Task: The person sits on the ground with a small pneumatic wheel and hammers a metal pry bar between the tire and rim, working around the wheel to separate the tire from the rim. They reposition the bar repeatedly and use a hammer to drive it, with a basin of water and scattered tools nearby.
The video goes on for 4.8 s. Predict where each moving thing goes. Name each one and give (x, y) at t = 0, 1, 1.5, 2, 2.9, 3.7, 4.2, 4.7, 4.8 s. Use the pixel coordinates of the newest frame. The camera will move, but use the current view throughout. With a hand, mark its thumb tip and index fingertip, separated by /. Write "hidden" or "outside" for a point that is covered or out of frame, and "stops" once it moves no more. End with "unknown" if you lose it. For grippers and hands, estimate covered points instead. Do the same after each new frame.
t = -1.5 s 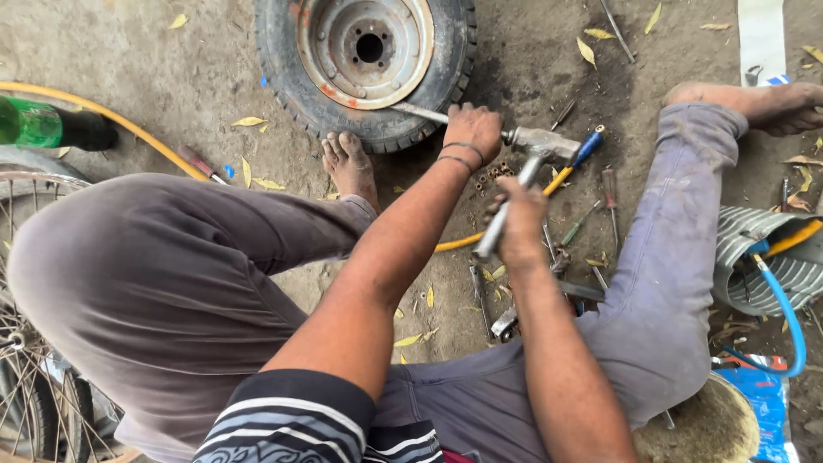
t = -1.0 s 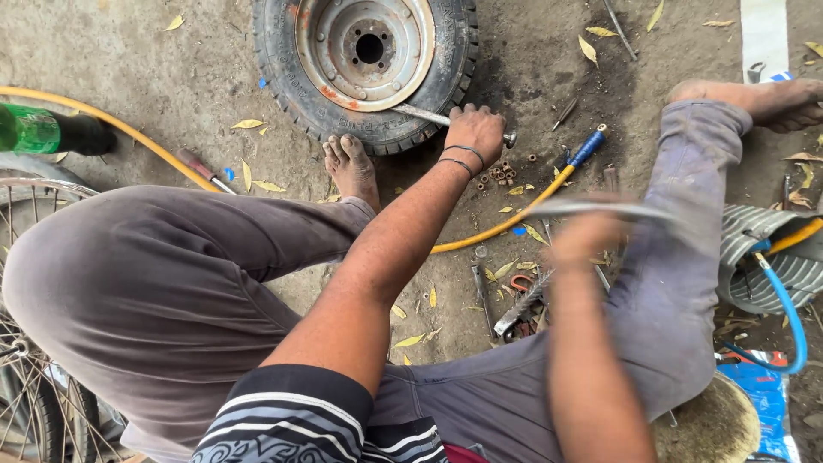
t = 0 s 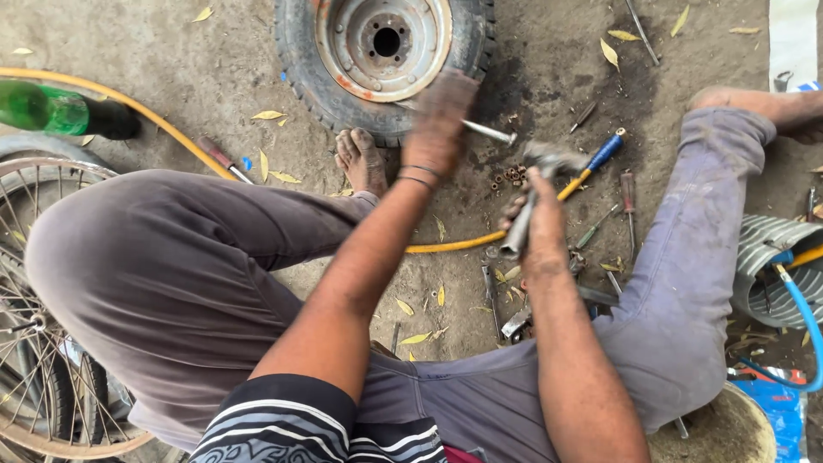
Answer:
metal-handled hammer: (534, 195) (583, 178) (551, 164) (818, 232) (530, 171) (715, 236) (577, 155) (783, 249) (759, 217)
metal pry bar: (457, 121) (490, 96) (482, 101) (481, 102) (469, 107) (506, 80) (494, 100) (491, 106) (491, 107)
small wheel with tire and rusty rim: (385, 42) (395, 30) (395, 30) (395, 30) (395, 30) (401, 37) stops
left hand: (454, 122)/(477, 76) (527, 109)/(542, 99) (526, 116)/(536, 109) (522, 124)/(531, 114) (506, 132)/(528, 86) (498, 86)/(497, 18) (538, 108)/(545, 97) (541, 134)/(547, 107) (540, 134)/(546, 107)
right hand: (540, 170)/(533, 189) (578, 168)/(578, 175) (560, 152)/(563, 163) (804, 195)/(780, 203) (528, 161)/(533, 169) (760, 211)/(719, 225) (586, 139)/(586, 149) outside/(810, 232) (780, 200)/(742, 207)

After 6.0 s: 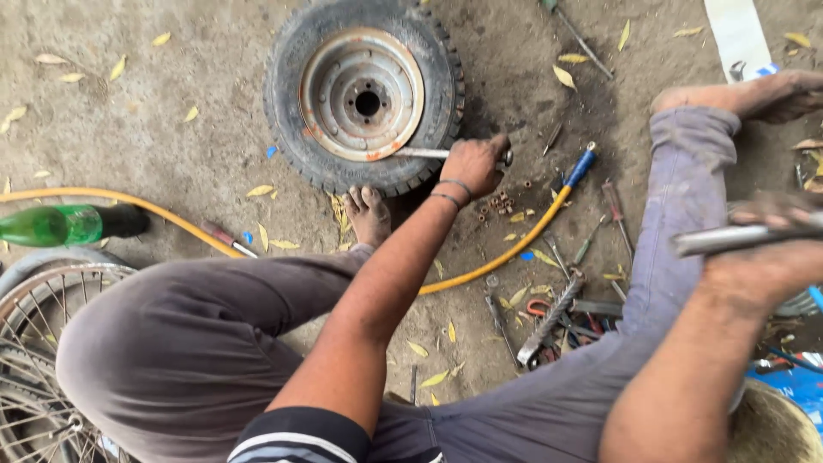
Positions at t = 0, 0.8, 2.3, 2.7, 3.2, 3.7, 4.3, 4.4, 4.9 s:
metal-handled hammer: (759, 235) (635, 225) (616, 217) (536, 195) (775, 222) (730, 198) (652, 194) (751, 211) (526, 191)
left hand: (501, 165)/(505, 144) (491, 176)/(496, 150) (509, 149)/(503, 145) (495, 151)/(497, 144) (495, 157)/(492, 145) (487, 157)/(492, 145) (484, 171)/(485, 165) (485, 171)/(486, 165) (440, 169)/(439, 121)
right hand: outside/(800, 189) (615, 185)/(604, 194) (640, 180)/(629, 188) (547, 176)/(552, 183) (747, 164)/(725, 172) (745, 168)/(747, 165) (673, 166)/(658, 160) (795, 172)/(755, 177) (517, 176)/(520, 190)

